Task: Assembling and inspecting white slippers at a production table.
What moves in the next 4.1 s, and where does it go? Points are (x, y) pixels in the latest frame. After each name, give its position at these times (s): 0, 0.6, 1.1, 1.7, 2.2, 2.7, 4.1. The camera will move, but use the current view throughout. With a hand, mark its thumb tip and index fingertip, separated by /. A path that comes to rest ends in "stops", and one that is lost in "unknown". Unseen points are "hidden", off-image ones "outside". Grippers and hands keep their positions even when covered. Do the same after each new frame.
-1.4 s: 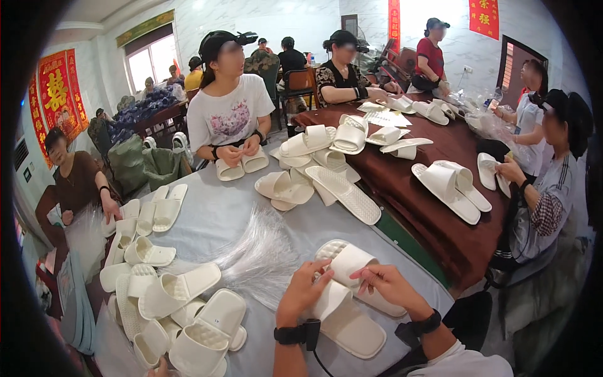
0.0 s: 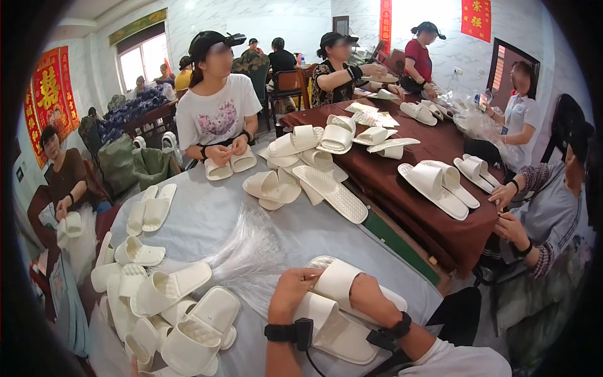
white slide slipper: (352, 286) (352, 287) (350, 288) (340, 294) stops
thin clear plastic tie: (314, 276) (313, 278) (312, 276) (298, 256) (288, 253) (287, 253) (297, 251)
left hand: (320, 277)/(323, 270) (318, 282)/(322, 276) (319, 278)/(321, 276) (297, 253)/(295, 257) (285, 251)/(286, 256) (272, 254)/(271, 251) (293, 253)/(292, 248)
right hand: (347, 292)/(348, 290) (340, 295)/(341, 291) (342, 292)/(345, 291) (330, 269)/(327, 257) (291, 257)/(286, 256) (294, 248)/(292, 252) (303, 247)/(296, 247)

